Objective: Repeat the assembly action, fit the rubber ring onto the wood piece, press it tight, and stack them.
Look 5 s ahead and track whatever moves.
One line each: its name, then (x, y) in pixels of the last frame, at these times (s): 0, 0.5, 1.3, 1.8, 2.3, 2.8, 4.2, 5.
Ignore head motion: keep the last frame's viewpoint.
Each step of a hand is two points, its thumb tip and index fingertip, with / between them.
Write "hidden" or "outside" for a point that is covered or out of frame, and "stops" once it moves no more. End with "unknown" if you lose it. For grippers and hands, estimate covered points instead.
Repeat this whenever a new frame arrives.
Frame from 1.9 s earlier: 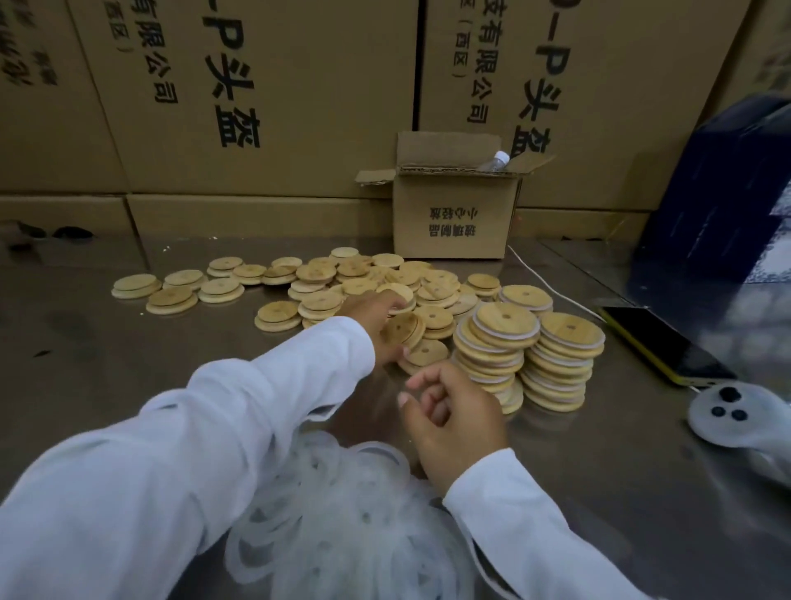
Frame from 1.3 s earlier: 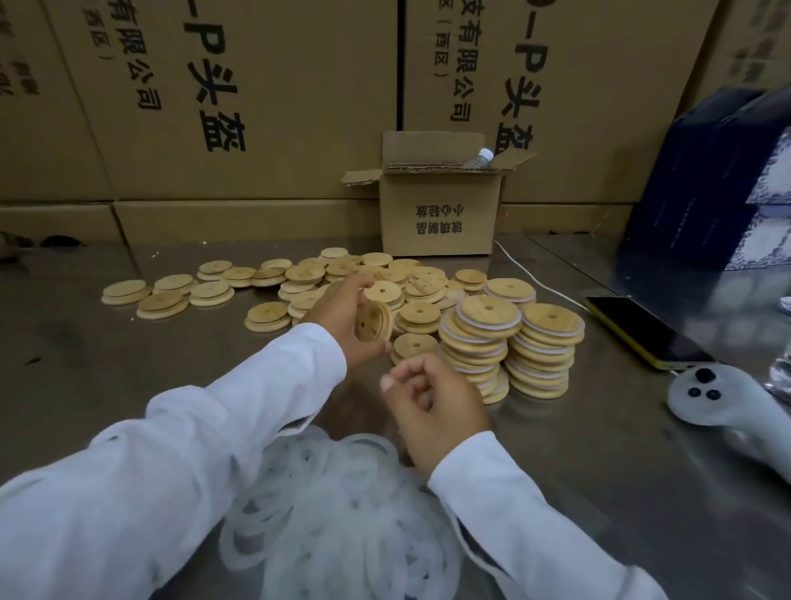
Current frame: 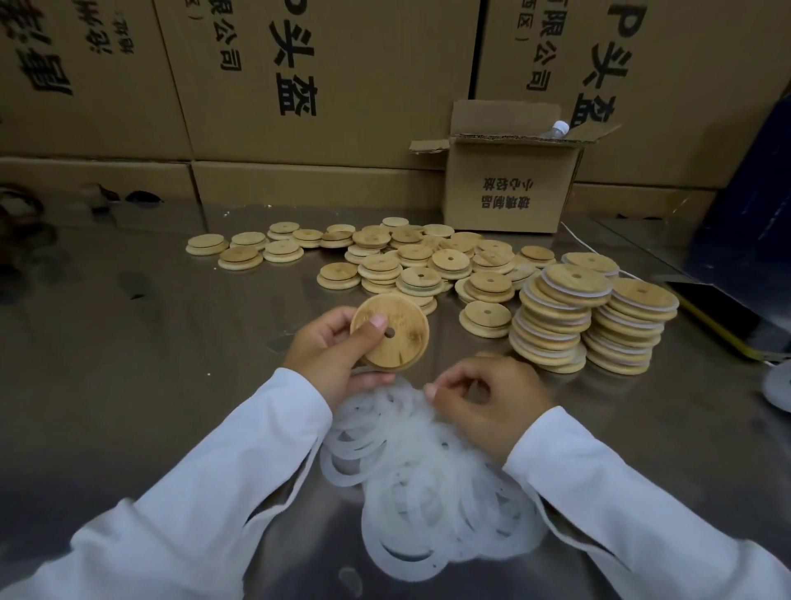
round wooden lid with hole: (389, 332) (389, 327) (426, 369) (432, 367) (422, 352) (416, 337) (405, 358) (423, 375)
translucent white rubber ring: hidden hidden (432, 357) (432, 358) (429, 344) (416, 332) (407, 360) (424, 375)
left hand: (385, 318)/(386, 326) (382, 313)/(385, 321) (410, 329)/(434, 346) (418, 343)/(440, 343) (412, 336)/(432, 329) (403, 330)/(419, 316) (415, 348)/(413, 326) (423, 380)/(430, 348)
right hand: (420, 386)/(428, 398) (418, 381)/(423, 394) (455, 325)/(450, 333) (455, 325)/(456, 334) (462, 321)/(459, 333) (442, 332)/(453, 333) (434, 343)/(438, 349) (444, 341)/(442, 348)

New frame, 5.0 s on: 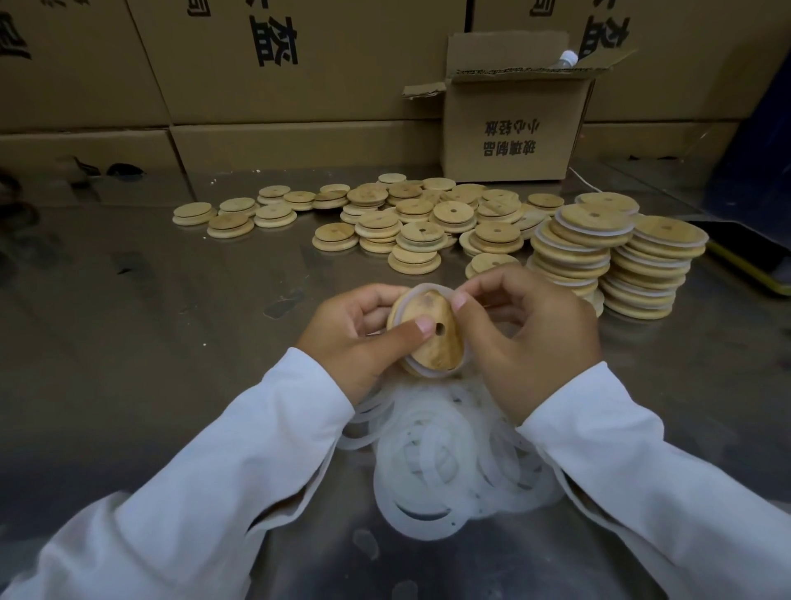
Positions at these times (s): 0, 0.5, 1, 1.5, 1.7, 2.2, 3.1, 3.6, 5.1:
round wooden lid with hole: (430, 329) (422, 329) (415, 314) (417, 335) (417, 336) (407, 328) (394, 311) (402, 319) (409, 324)
translucent white rubber ring: (431, 329) (424, 328) (415, 312) (419, 335) (421, 335) (409, 328) (394, 312) (403, 319) (412, 324)
left hand: (431, 333)/(437, 300) (414, 320)/(429, 297) (406, 309)/(418, 287) (424, 321)/(434, 299) (423, 322)/(432, 296) (418, 313)/(426, 287) (411, 289)/(404, 278) (410, 303)/(414, 279) (409, 306)/(415, 285)
right hand: (452, 291)/(449, 299) (461, 288)/(460, 299) (445, 295)/(453, 301) (446, 298)/(451, 304) (454, 294)/(457, 303) (444, 293)/(443, 303) (444, 307)/(427, 272) (445, 296)/(441, 298) (446, 298)/(443, 298)

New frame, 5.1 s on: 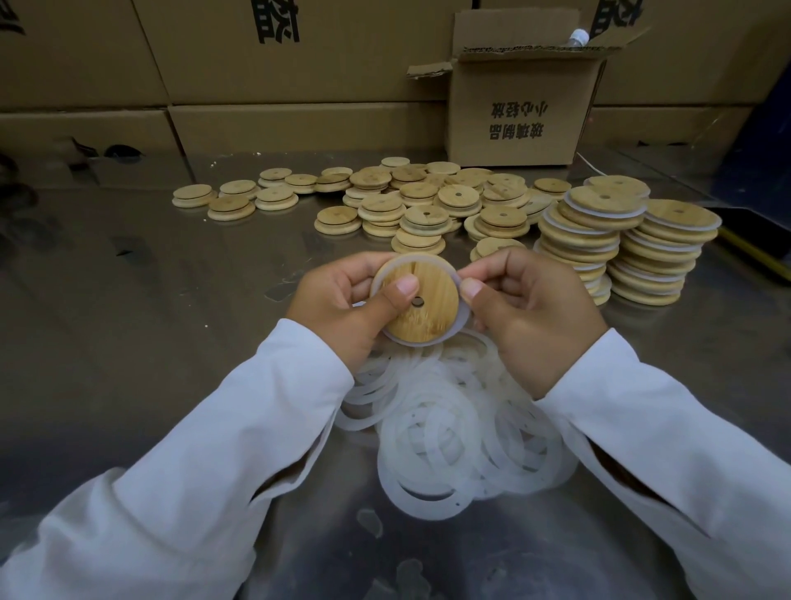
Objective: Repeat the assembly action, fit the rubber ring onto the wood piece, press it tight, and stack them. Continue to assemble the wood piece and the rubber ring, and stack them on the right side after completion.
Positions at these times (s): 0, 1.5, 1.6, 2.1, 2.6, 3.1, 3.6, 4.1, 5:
round wooden lid with hole: (418, 299) (283, 287) (274, 283) stops
translucent white rubber ring: (420, 299) (282, 283) (272, 280) stops
round wooden lid with hole: (498, 249) hidden hidden (485, 239) (442, 257) (362, 272) (342, 258) (339, 264) (392, 292)
left hand: (415, 287)/(421, 267) (283, 265)/(280, 281) (282, 260)/(267, 271) (271, 245)/(266, 238) (292, 256)/(302, 251) (352, 258)/(381, 244) (333, 240)/(337, 225) (329, 246)/(332, 236) (391, 266)/(406, 265)
right hand: (452, 279)/(450, 279) (456, 267)/(448, 253) (448, 241)/(433, 232) (462, 255)/(473, 215) (434, 250)/(451, 209) (342, 314)/(350, 232) (412, 300)/(418, 312) (427, 264)/(425, 273) (423, 251)/(418, 261)

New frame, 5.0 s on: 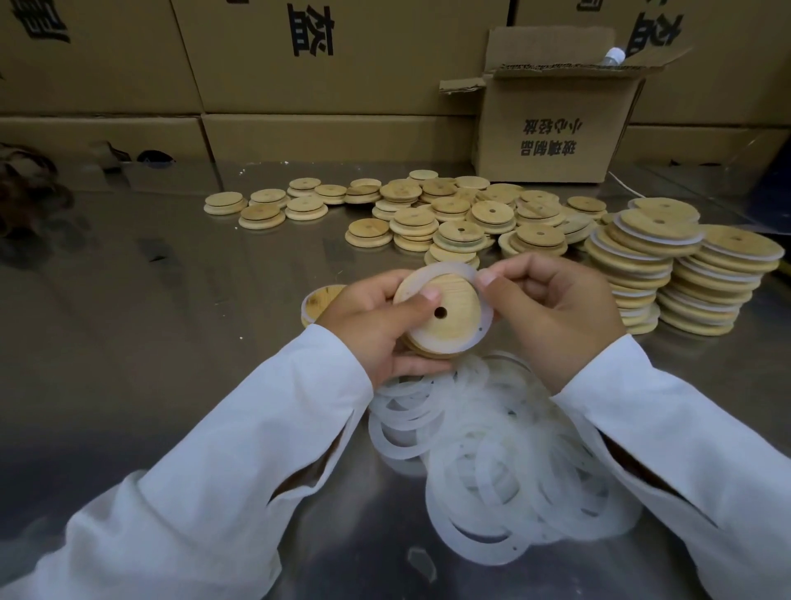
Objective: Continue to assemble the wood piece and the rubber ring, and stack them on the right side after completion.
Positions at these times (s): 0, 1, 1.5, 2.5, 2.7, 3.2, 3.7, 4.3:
round wooden lid with hole: (439, 313) (440, 312) (432, 294) (420, 312) (413, 310) (423, 312) (419, 309) (430, 302)
translucent white rubber ring: (446, 308) (443, 301) (432, 286) (421, 312) (415, 310) (427, 312) (420, 309) (433, 305)
left hand: (439, 286)/(452, 285) (429, 284)/(448, 281) (416, 265)/(436, 260) (453, 297)/(445, 283) (439, 290)/(435, 281) (442, 292)/(439, 286) (433, 280)/(425, 282) (443, 299)/(429, 278)
right hand: (473, 272)/(470, 284) (478, 270)/(478, 286) (463, 278)/(471, 281) (443, 304)/(458, 306) (451, 303)/(457, 308) (469, 296)/(465, 307) (443, 293)/(453, 290) (464, 284)/(470, 296)

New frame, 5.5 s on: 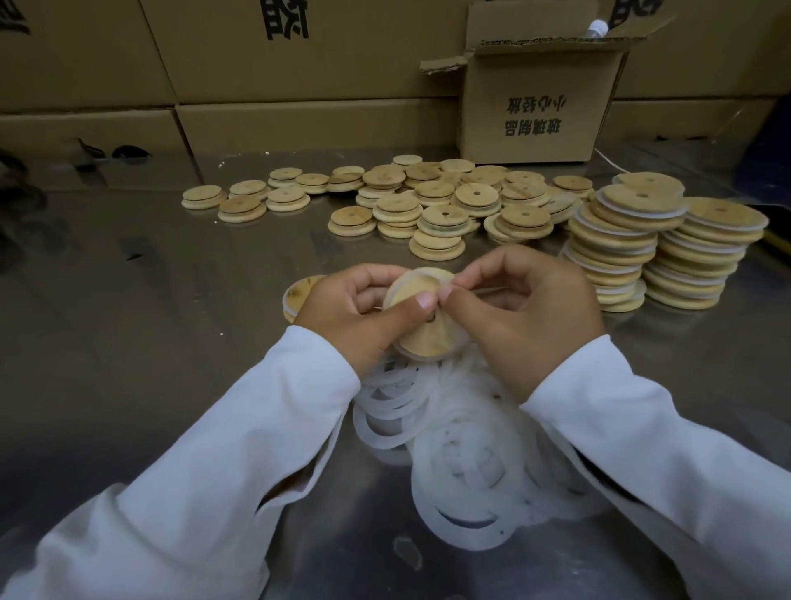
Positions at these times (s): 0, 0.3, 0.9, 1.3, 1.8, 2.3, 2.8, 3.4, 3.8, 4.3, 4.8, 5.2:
round wooden lid with hole: (426, 315) (423, 318) (419, 296) (422, 297) (417, 312) (414, 307) (412, 305) (409, 304) (411, 310) (401, 304) (313, 260) (318, 285)
translucent white rubber ring: (426, 314) (423, 318) (423, 298) (422, 298) (418, 314) (417, 308) (414, 307) (413, 305) (415, 311) (402, 307) (314, 262) (320, 288)
left hand: (431, 298)/(426, 276) (430, 290)/(433, 276) (422, 276)/(424, 252) (415, 274)/(419, 259) (431, 282)/(430, 262) (429, 281)/(431, 258) (424, 278)/(428, 256) (423, 275)/(427, 255) (422, 280)/(425, 261) (407, 273)/(408, 256) (306, 229)/(300, 215) (305, 252)/(298, 256)
right hand: (436, 287)/(451, 291) (432, 281)/(438, 282) (447, 257)/(452, 270) (445, 268)/(453, 267) (449, 275)/(454, 285) (446, 270)/(451, 285) (445, 270)/(451, 283) (440, 273)/(445, 289) (441, 276)/(448, 290) (427, 297)/(430, 276) (455, 283)/(459, 265) (463, 284)/(464, 273)

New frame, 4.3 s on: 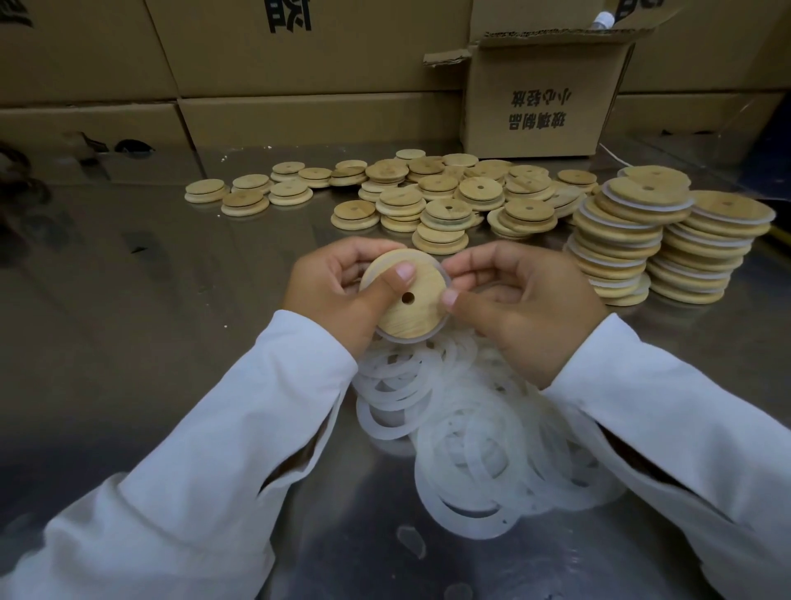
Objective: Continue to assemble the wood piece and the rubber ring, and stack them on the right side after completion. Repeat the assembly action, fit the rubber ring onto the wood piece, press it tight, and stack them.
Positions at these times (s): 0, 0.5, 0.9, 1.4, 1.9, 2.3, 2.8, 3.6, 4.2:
round wooden lid with hole: (405, 296) (317, 251) (322, 278) stops
translucent white rubber ring: (407, 298) (318, 254) (323, 280) (316, 279) stops
round wooden lid with hole: (449, 212) (449, 212) (449, 212) (449, 212) (444, 210) (443, 215) (366, 229) (329, 227) (392, 273)
translucent white rubber ring: hidden hidden hidden hidden hidden hidden hidden (389, 308) (431, 295)
left hand: (411, 266)/(412, 248) (310, 222)/(304, 207) (309, 245)/(301, 249) (286, 240)/(280, 247) (286, 220)/(289, 222) (293, 218)/(301, 219) (332, 191)/(374, 226) (316, 209)/(329, 207) (386, 257)/(402, 251)
right hand: (431, 290)/(434, 268) (459, 276)/(463, 258) (466, 277)/(468, 265) (474, 270)/(473, 260) (446, 198)/(448, 190) (430, 213)/(455, 201) (344, 266)/(355, 184) (404, 279)/(407, 290) (448, 267)/(454, 266)

